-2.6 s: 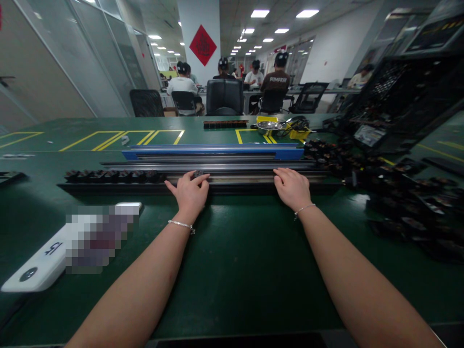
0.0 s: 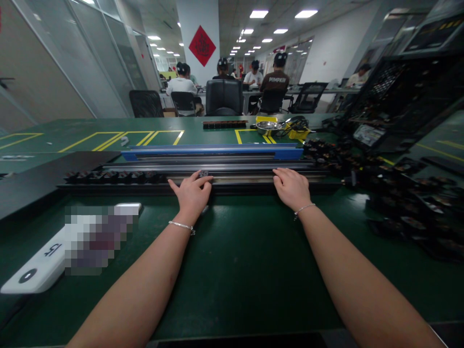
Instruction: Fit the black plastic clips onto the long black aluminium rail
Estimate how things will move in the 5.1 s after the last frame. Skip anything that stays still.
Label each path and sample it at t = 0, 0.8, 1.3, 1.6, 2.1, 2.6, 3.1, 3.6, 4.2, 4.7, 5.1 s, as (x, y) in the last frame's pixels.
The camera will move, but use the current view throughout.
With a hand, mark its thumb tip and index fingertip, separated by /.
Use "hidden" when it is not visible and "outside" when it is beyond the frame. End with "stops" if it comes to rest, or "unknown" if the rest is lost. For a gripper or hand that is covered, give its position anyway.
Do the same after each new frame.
black plastic clip: (203, 174) (206, 174) (209, 175) (211, 175) (211, 176) (213, 176) (215, 175) (216, 176) (219, 177) stops

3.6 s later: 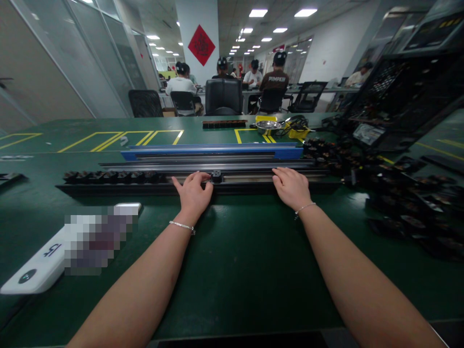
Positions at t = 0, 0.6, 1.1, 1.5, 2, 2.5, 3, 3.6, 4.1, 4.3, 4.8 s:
black plastic clip: (216, 176) (218, 176) (219, 176) (221, 176) (222, 176) (224, 176) (225, 176) (227, 176) stops
left hand: (207, 183)/(211, 179) (209, 184)/(212, 180) (210, 185)/(214, 179) (212, 185)/(215, 179) (214, 187)/(217, 180) (215, 188)/(218, 180) (217, 188)/(219, 180) (219, 190)/(222, 180) stops
right hand: (275, 176)/(271, 171) (275, 177)/(271, 171) (275, 176)/(271, 171) (275, 176)/(271, 171) (275, 176)/(272, 171) (275, 176)/(272, 171) (275, 176)/(271, 171) (255, 185)/(251, 174) (238, 194)/(233, 181) stops

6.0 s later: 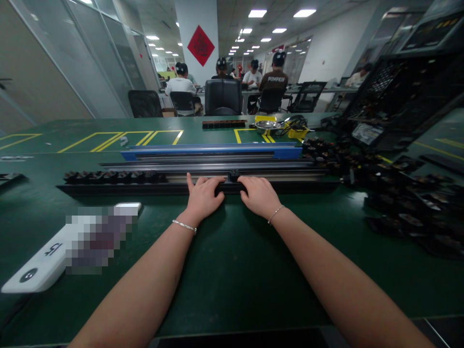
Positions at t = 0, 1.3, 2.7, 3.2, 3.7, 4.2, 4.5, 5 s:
black plastic clip: (233, 175) (238, 175) (242, 176) (243, 176) (245, 176) (247, 176) stops
right hand: (242, 191)/(237, 181) (246, 190)/(242, 183) (251, 187)/(247, 183) (252, 187)/(247, 183) (255, 186)/(250, 183) (257, 186)/(252, 182) stops

